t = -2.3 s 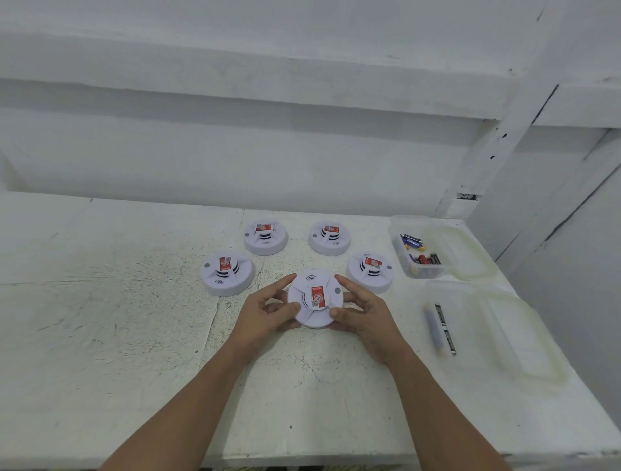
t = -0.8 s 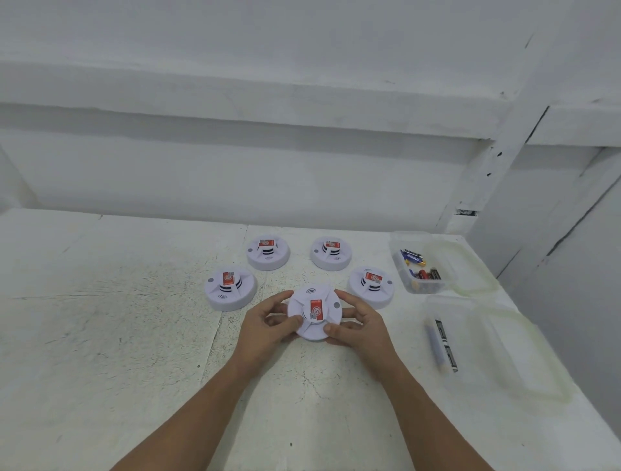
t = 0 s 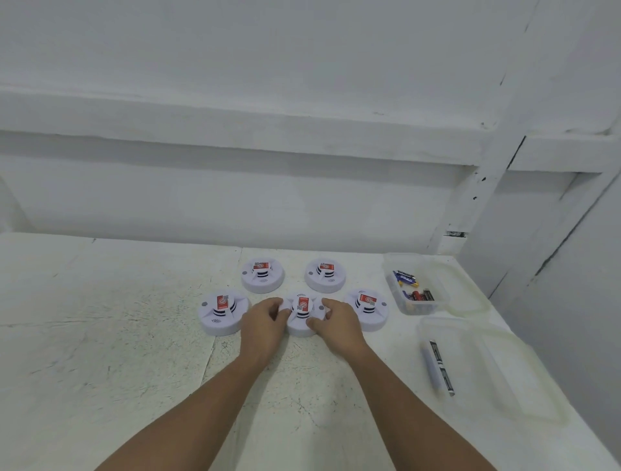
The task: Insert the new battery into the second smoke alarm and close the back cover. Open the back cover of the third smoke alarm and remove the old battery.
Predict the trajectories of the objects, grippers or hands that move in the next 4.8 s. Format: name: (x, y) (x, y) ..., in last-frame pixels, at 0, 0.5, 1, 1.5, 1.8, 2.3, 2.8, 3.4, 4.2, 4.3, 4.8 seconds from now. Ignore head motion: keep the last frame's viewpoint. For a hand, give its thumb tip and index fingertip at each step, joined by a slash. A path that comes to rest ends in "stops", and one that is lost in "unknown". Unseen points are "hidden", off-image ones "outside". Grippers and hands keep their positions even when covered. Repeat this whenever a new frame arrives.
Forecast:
white round smoke alarm: (223, 312) (223, 312) (221, 311) (219, 311) (253, 333) (320, 368) (317, 383) (322, 382) stops
left hand: (286, 307)/(281, 297) (275, 299)/(271, 287) (207, 316)/(202, 299) (204, 304)/(195, 297) (241, 314)/(232, 316) (313, 371)/(304, 350) (310, 426)/(308, 356) (335, 439)/(321, 348) (331, 424)/(324, 349) (331, 425)/(325, 351) (334, 431)/(319, 352)
right hand: (305, 320)/(318, 310) (304, 302)/(318, 283) (242, 302)/(249, 314) (238, 317)/(240, 301) (269, 337)/(278, 317) (342, 388)/(336, 363) (333, 412)/(326, 393) (329, 395)/(328, 386) (334, 388)/(320, 372) (334, 391)/(325, 380) (331, 398)/(329, 380)

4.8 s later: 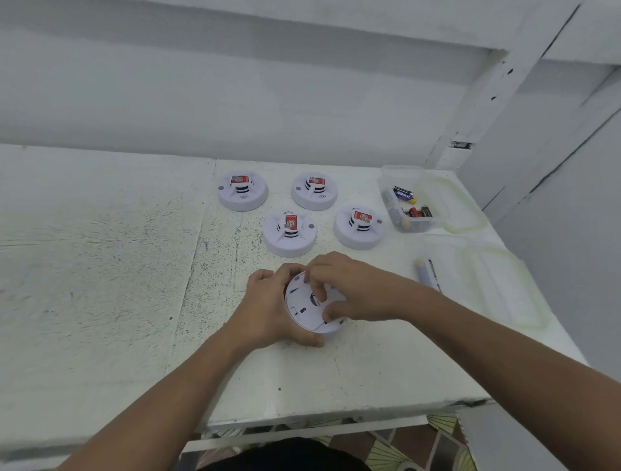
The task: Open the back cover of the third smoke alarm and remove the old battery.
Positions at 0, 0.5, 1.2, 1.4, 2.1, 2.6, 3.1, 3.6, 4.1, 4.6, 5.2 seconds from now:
white plastic back cover plate: (313, 302) (321, 300) (368, 278) (367, 278) (378, 281) stops
blue and yellow battery: hidden hidden (311, 304) (311, 304) (311, 304) (311, 302) (315, 294) (434, 238) (441, 267) stops
right hand: (324, 317)/(322, 299) (321, 311)/(327, 283) (363, 277)/(368, 262) (362, 276)/(365, 262) (304, 277)/(300, 282) (302, 273)/(306, 282) (309, 287)/(308, 279) (433, 231)/(434, 225) (445, 261)/(448, 256) (441, 256)/(438, 257) (449, 222)/(445, 228)

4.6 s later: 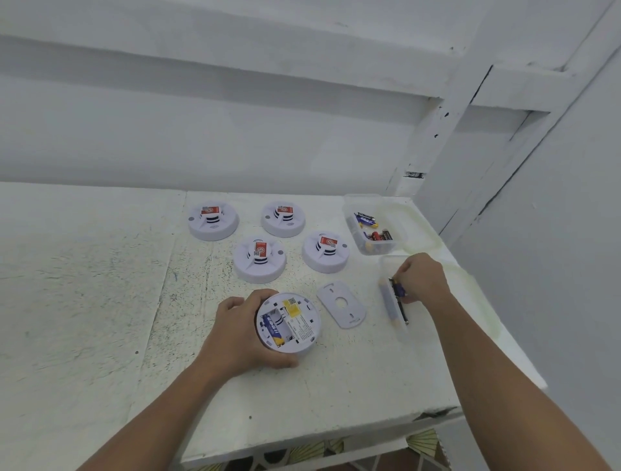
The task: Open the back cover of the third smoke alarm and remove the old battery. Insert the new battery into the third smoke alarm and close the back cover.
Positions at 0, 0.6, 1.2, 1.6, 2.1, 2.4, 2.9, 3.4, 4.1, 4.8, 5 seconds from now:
white round smoke alarm: (288, 323) (288, 324) (284, 324) (282, 325) (282, 324) (282, 325) (285, 325) (287, 324) (288, 323) (290, 315) (289, 303)
blue and yellow battery: (274, 330) (274, 330) (272, 329) (270, 330) (270, 325) (276, 329) (316, 301) (414, 285) (406, 310) stops
left hand: (301, 366)/(283, 299) (302, 367)/(284, 295) (300, 372)/(285, 296) (295, 367)/(282, 293) (295, 368)/(282, 295) (296, 369)/(282, 295) (294, 367)/(282, 296) (294, 367)/(280, 295) (294, 367)/(280, 295) (305, 353)/(284, 291) (307, 336)/(283, 279)
right hand: (401, 275)/(398, 276) (402, 244)/(400, 249) (281, 333)/(273, 334) (303, 328)/(300, 339) (298, 338)/(287, 338) (290, 339)/(292, 341) (323, 313)/(305, 293) (422, 295)/(406, 281) (423, 316)/(409, 297) (426, 269)/(418, 268) (406, 221)/(400, 223)

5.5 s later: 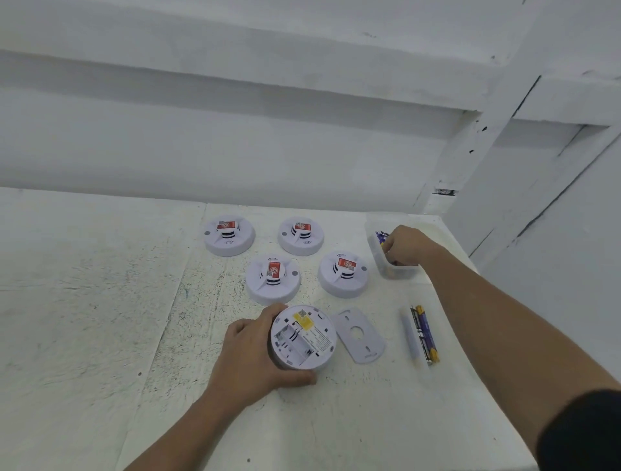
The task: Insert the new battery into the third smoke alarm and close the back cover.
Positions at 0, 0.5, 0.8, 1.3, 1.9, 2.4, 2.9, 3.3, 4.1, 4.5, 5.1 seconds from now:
blue and yellow battery: hidden (394, 237) (392, 231) (305, 327) (291, 351) stops
left hand: (321, 383)/(299, 315) (320, 381)/(294, 312) (318, 383)/(293, 312) (317, 383)/(292, 310) (309, 388)/(297, 307) (305, 379)/(296, 311) (304, 382)/(292, 311) (305, 378)/(292, 310) (309, 378)/(296, 306) (311, 376)/(302, 309) (310, 373)/(302, 305)
right hand: (398, 260)/(395, 257) (397, 243)/(392, 237) (391, 238)/(391, 225) (318, 338)/(308, 327) (297, 357)/(291, 354) (303, 360)/(293, 352) (303, 357)/(293, 350) (302, 357)/(293, 351) (342, 255)/(336, 263) (395, 239)/(378, 239) (388, 246)/(381, 244)

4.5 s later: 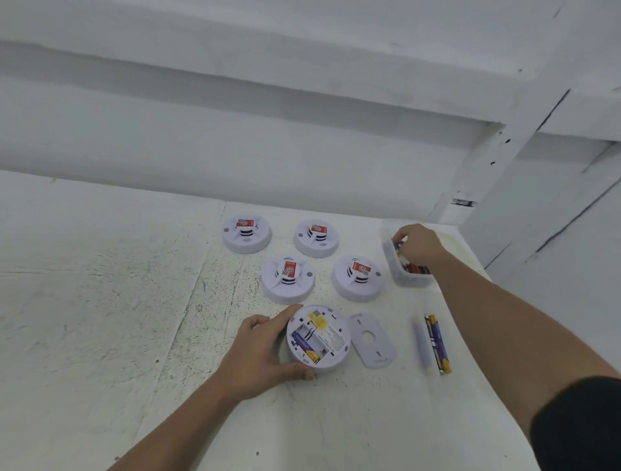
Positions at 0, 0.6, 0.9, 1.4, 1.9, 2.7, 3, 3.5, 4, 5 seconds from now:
blue and yellow battery: hidden hidden (395, 242) (411, 234) (314, 319) (311, 339) (312, 340) (311, 340) (312, 342) (310, 346)
left hand: (322, 376)/(317, 309) (322, 373)/(317, 305) (322, 376)/(316, 305) (325, 376)/(318, 310) (332, 384)/(319, 306) (333, 366)/(307, 317) (334, 366)/(309, 315) (333, 364)/(311, 320) (334, 366)/(311, 314) (332, 373)/(312, 315)
right hand: (410, 246)/(394, 246) (404, 253)/(396, 251) (399, 248)/(400, 248) (413, 227)/(404, 224) (309, 315)/(307, 304) (304, 341)/(299, 330) (308, 331)/(300, 326) (306, 336)/(298, 324) (301, 321)/(306, 323) (356, 307)/(346, 299)

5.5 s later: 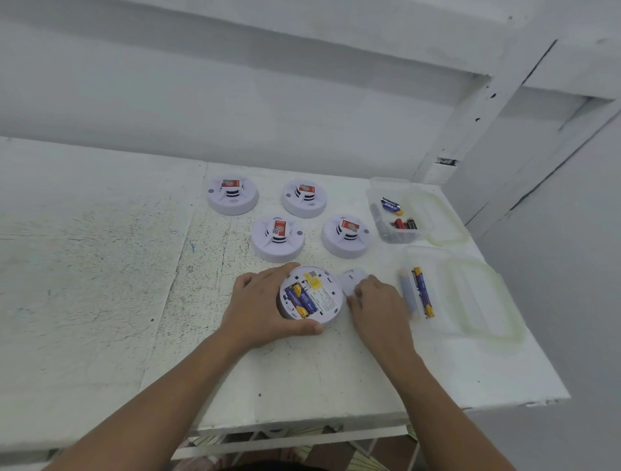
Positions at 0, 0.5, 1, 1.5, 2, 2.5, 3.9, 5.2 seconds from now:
white round smoke alarm: (310, 295) (310, 296) (308, 298) (307, 297) (306, 296) (306, 297) (311, 277) (312, 284)
white plastic back cover plate: (355, 286) (347, 259) (310, 295) (307, 294) (306, 293) (305, 293) hidden hidden
left hand: (326, 326)/(309, 268) (321, 334)/(303, 263) (322, 336)/(310, 265) (320, 336)/(305, 263) (320, 338)/(305, 265) (322, 339)/(308, 266) (287, 268)/(297, 280) (288, 288)/(296, 286)
right hand: (354, 289)/(359, 292) (347, 271)/(346, 271) (333, 296)/(306, 282) (334, 297)/(294, 276) (316, 305)/(289, 295) (314, 304)/(290, 294) (324, 289)/(330, 262) (333, 282)/(325, 278)

